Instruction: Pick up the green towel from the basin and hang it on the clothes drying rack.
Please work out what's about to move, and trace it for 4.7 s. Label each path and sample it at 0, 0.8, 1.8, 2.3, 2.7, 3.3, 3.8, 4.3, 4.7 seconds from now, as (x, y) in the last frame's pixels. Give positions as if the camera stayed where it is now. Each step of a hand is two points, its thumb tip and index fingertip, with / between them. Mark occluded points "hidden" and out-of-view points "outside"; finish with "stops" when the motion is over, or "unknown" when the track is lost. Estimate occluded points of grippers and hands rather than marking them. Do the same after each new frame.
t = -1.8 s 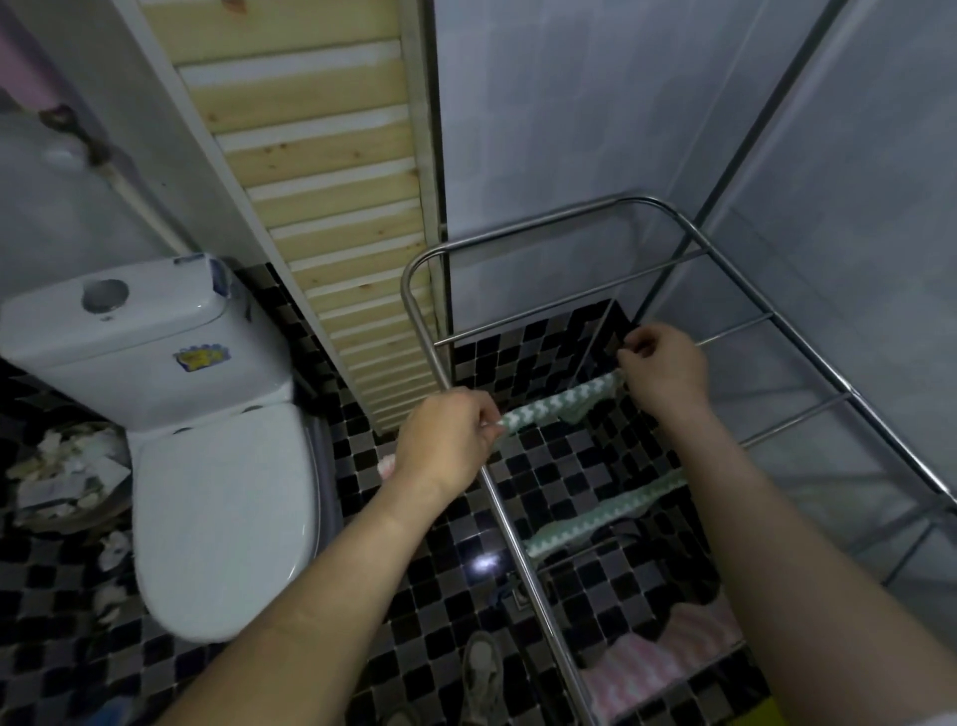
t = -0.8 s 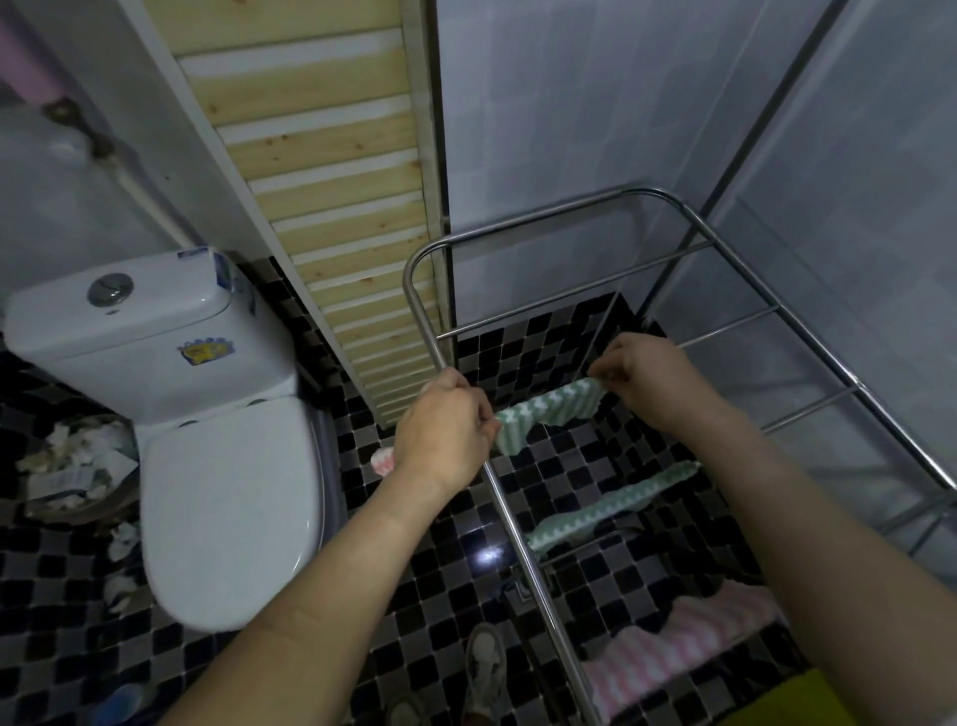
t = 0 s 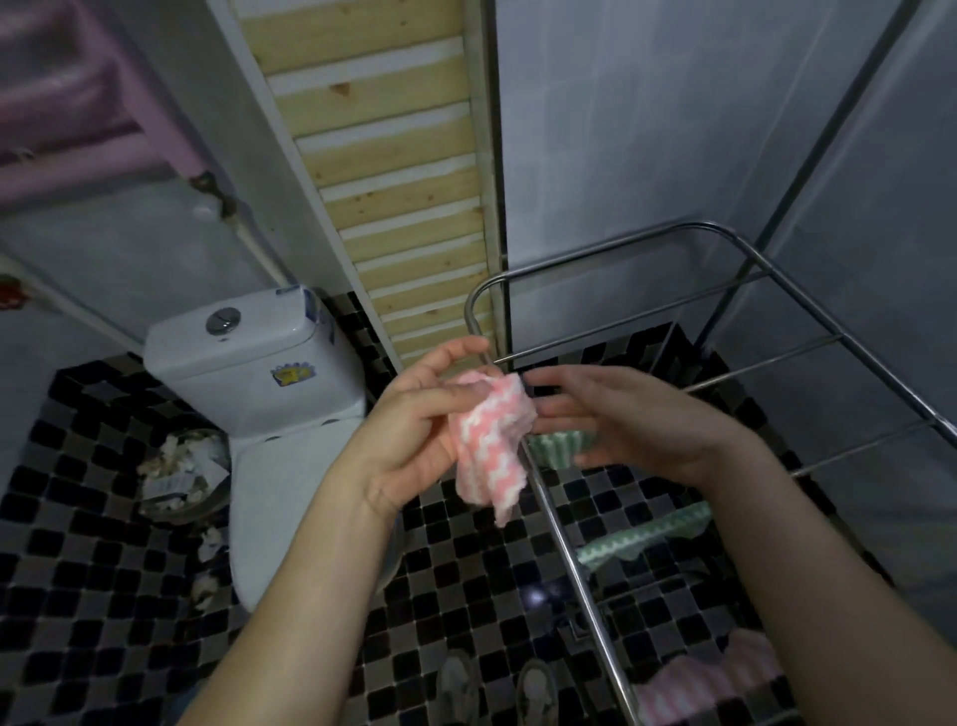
green and white zigzag towel: (559, 446) (559, 446) (559, 446) (559, 446) (559, 446) (559, 446) (559, 446) (581, 435) (553, 453)
pink and white zigzag towel: (490, 439) (532, 367) (580, 332) (558, 320) (569, 343) (557, 349) stops
left hand: (493, 399)/(499, 348) (538, 300)/(534, 292) (509, 328)/(518, 313) (497, 311)/(490, 277) (513, 345)/(516, 345) (503, 354)/(509, 347) (543, 401)/(538, 399) (544, 435)/(548, 432) (484, 458)/(496, 439)
right hand: (550, 378)/(523, 384) (530, 297)/(529, 307) (672, 273)/(661, 281) (608, 271)/(621, 257) (627, 315)/(623, 313) (630, 340)/(613, 333) (599, 381)/(591, 367) (627, 411)/(604, 413) (544, 406)/(525, 407)

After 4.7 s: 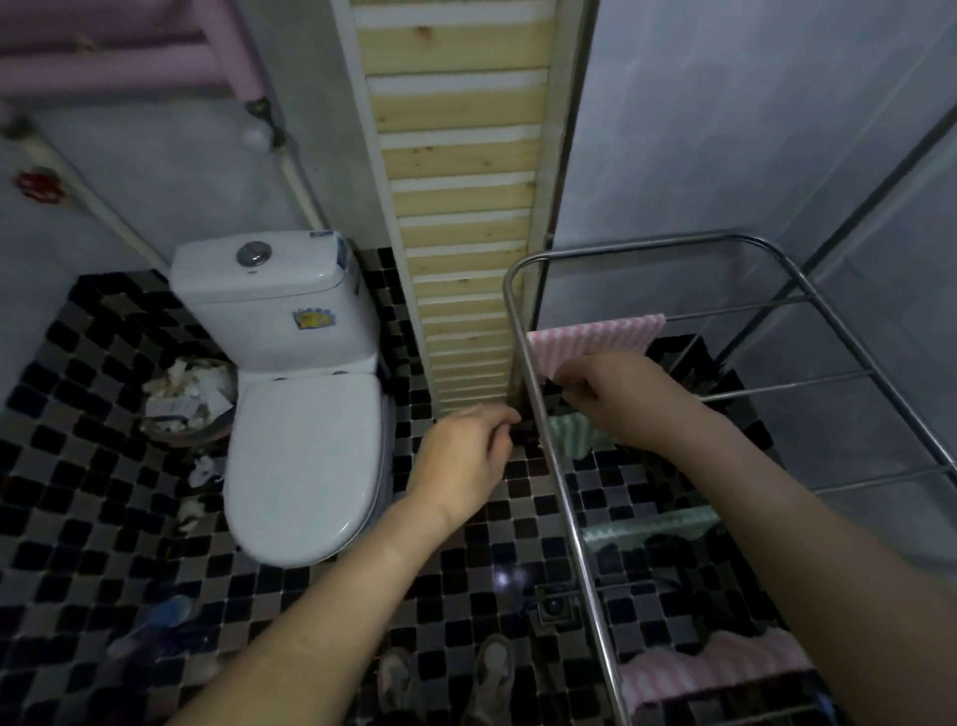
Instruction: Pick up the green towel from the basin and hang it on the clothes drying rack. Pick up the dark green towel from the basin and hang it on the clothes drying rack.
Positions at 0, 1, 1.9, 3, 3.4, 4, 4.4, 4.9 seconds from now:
left hand: (506, 426)/(519, 410) outside outside outside outside unknown
right hand: (572, 387)/(551, 385) outside outside outside outside unknown

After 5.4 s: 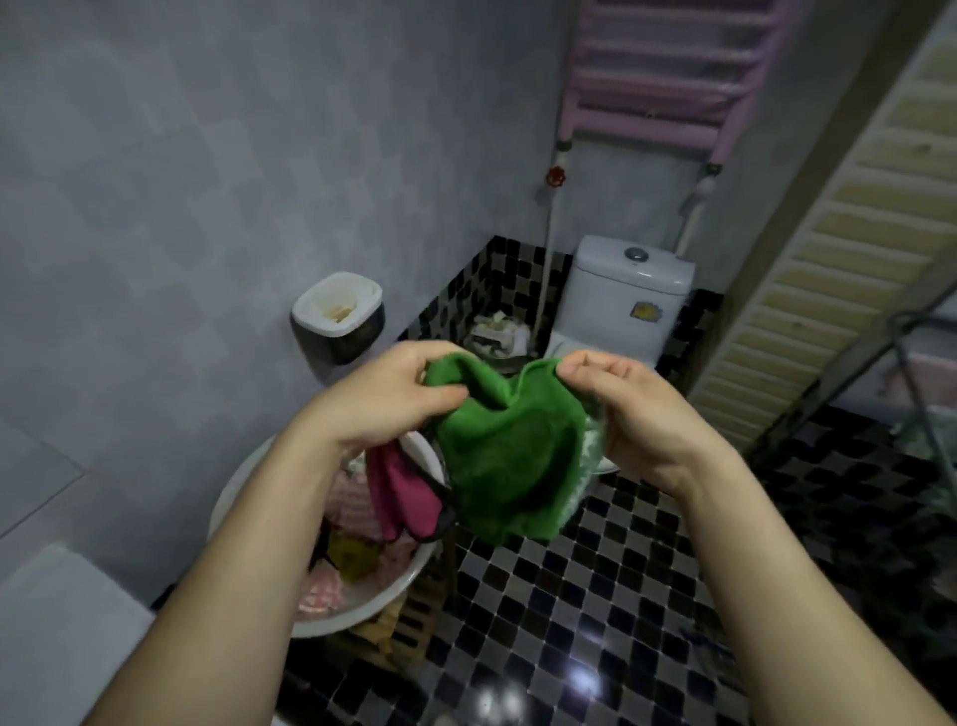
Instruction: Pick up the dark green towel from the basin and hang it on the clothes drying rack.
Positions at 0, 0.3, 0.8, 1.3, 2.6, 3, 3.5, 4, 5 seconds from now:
dark green towel: (508, 446) (720, 553) outside outside outside outside outside outside outside
green and white zigzag towel: (588, 457) (794, 592) outside outside hidden outside outside outside outside
magenta towel: (404, 491) (542, 555) (926, 713) outside outside outside outside outside outside
left hand: (469, 394)/(492, 383) (687, 463)/(719, 452) outside outside outside outside outside outside outside
right hand: (552, 374)/(556, 385) (703, 443)/(686, 455) outside outside unknown

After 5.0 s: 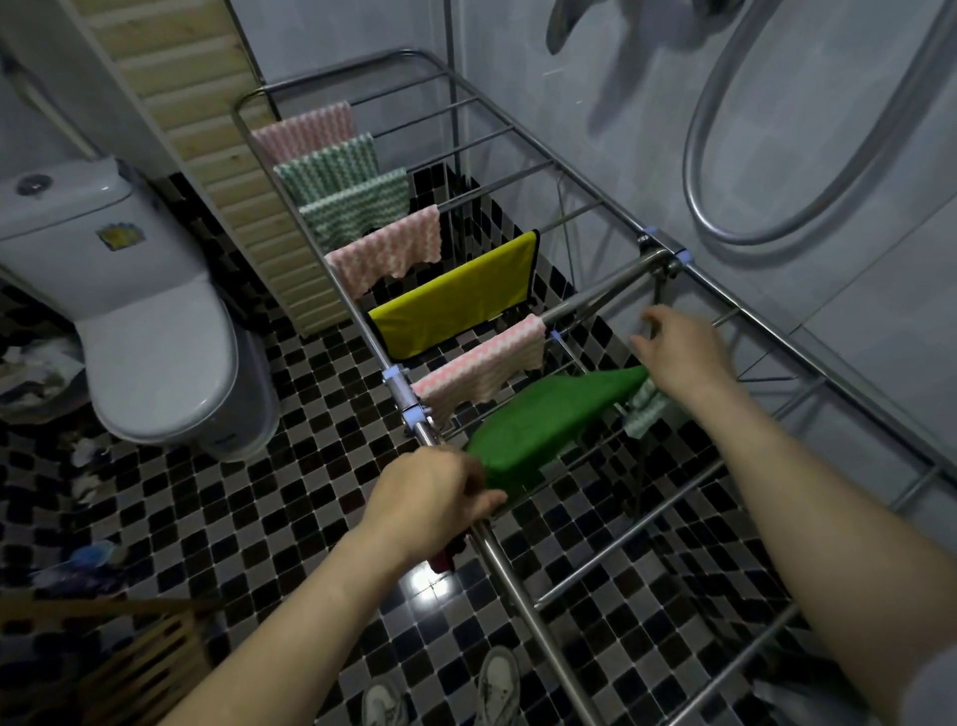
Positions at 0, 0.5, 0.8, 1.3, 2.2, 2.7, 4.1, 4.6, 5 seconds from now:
dark green towel: (546, 422) (561, 429) (580, 437) (571, 432) outside stops
green and white zigzag towel: (646, 409) (659, 448) (676, 424) (655, 421) (654, 518) (675, 592) (623, 551) (652, 632) (652, 632)
magenta towel: (440, 561) (436, 552) (434, 546) (438, 543) (459, 559) (478, 646) (497, 669) (444, 659) outside
left hand: (507, 490)/(488, 484) (487, 471)/(474, 472) (484, 465)/(477, 462) (473, 456)/(471, 464) (608, 453)/(603, 412) (594, 488)/(583, 511) (567, 585)/(558, 575) (521, 538)/(519, 557) (394, 537)/(372, 544)
right hand: (635, 330)/(643, 317) (638, 380)/(639, 381) (670, 367)/(666, 370) (645, 363)/(653, 372) (658, 406)/(638, 333) (715, 551)/(678, 505) (679, 494)/(680, 487) (675, 491)/(656, 480) (414, 650)/(386, 569)

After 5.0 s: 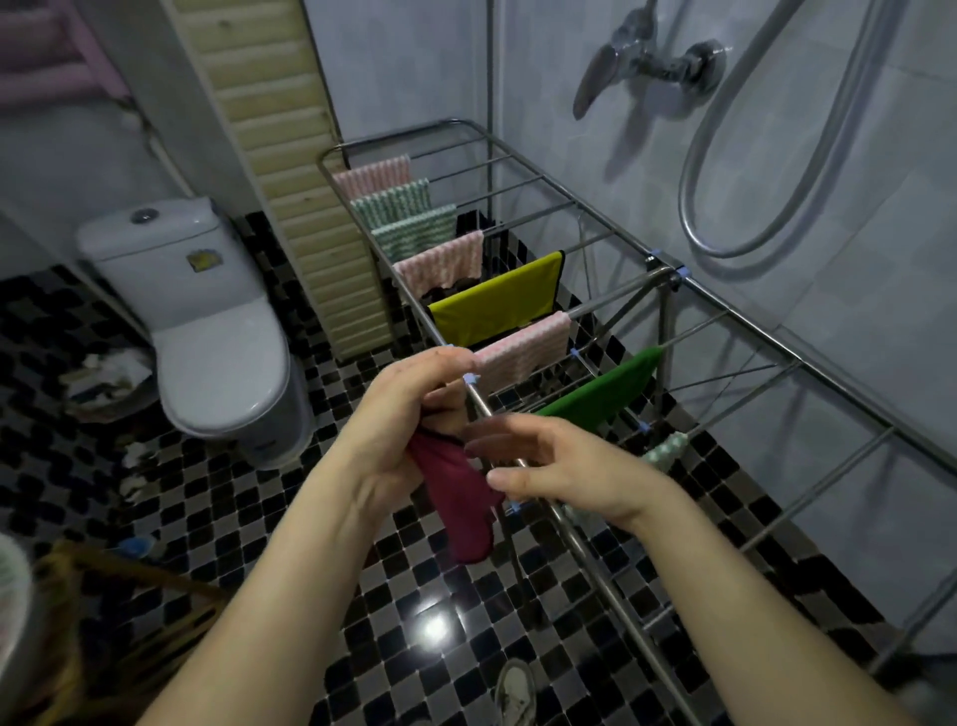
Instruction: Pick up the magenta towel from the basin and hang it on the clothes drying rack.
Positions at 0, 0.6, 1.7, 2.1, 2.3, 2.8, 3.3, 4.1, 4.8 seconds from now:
magenta towel: (456, 494) outside outside outside (813, 677) (783, 644) (773, 594) (772, 634) (751, 631)
left hand: (489, 366)/(475, 370) (310, 453)/(315, 403) (787, 539)/(757, 543) (760, 589)/(766, 584) (671, 574)/(673, 572) (683, 600)/(670, 586) (664, 604)/(670, 592) (668, 601)/(666, 610) (674, 614)/(647, 613)
right hand: (487, 475)/(464, 433) (388, 504)/(389, 473) outside (936, 535)/outside (819, 524)/(818, 513) (792, 518)/(798, 506) (793, 504)/(797, 494) (781, 512)/(780, 485) (756, 508)/(736, 495)

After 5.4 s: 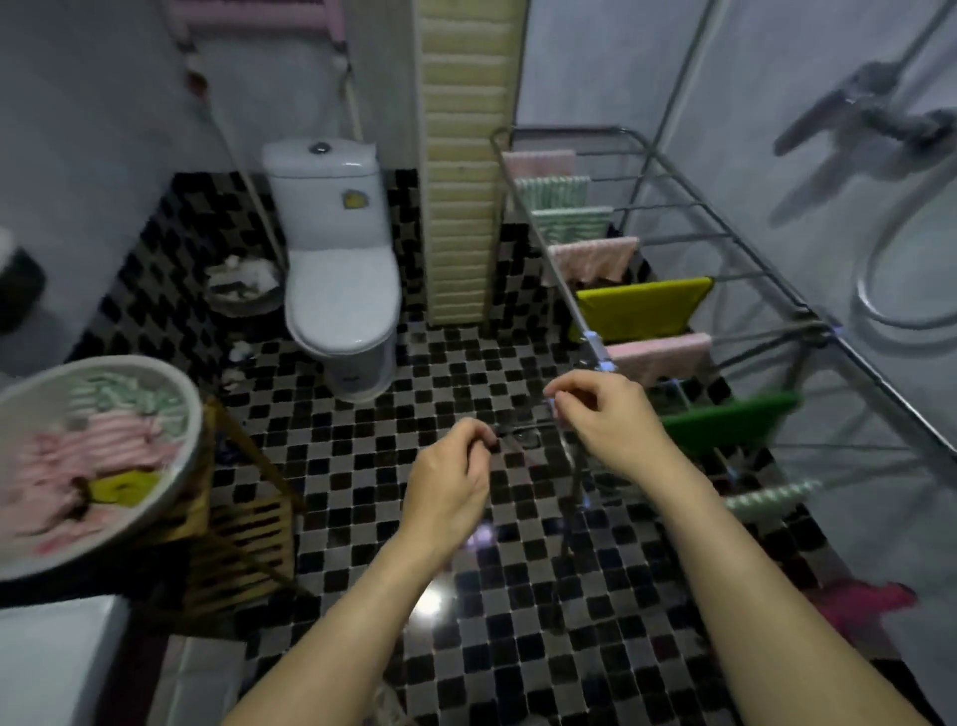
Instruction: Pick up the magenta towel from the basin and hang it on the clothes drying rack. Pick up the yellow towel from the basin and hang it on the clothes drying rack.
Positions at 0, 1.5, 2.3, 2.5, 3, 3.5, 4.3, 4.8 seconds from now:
yellow towel with black trim: (124, 486) (124, 486) (101, 476) (47, 428) outside outside (251, 425) (386, 370)
pink and white zigzag towel: hidden (109, 510) (75, 499) outside outside outside (140, 410) (276, 400)
pink and white zigzag towel: hidden (151, 472) (98, 409) (66, 404) outside (29, 331) (321, 390) (608, 434)
left hand: (483, 439)/(505, 444) (86, 508)/(96, 501) (57, 467)/(38, 474) outside outside outside (239, 307)/(242, 321) (305, 248)/(316, 258)
right hand: (558, 390)/(540, 392) (145, 452)/(144, 448) (83, 405)/(67, 381) (41, 404)/(4, 397) outside outside (244, 352)/(275, 365) (539, 390)/(534, 403)

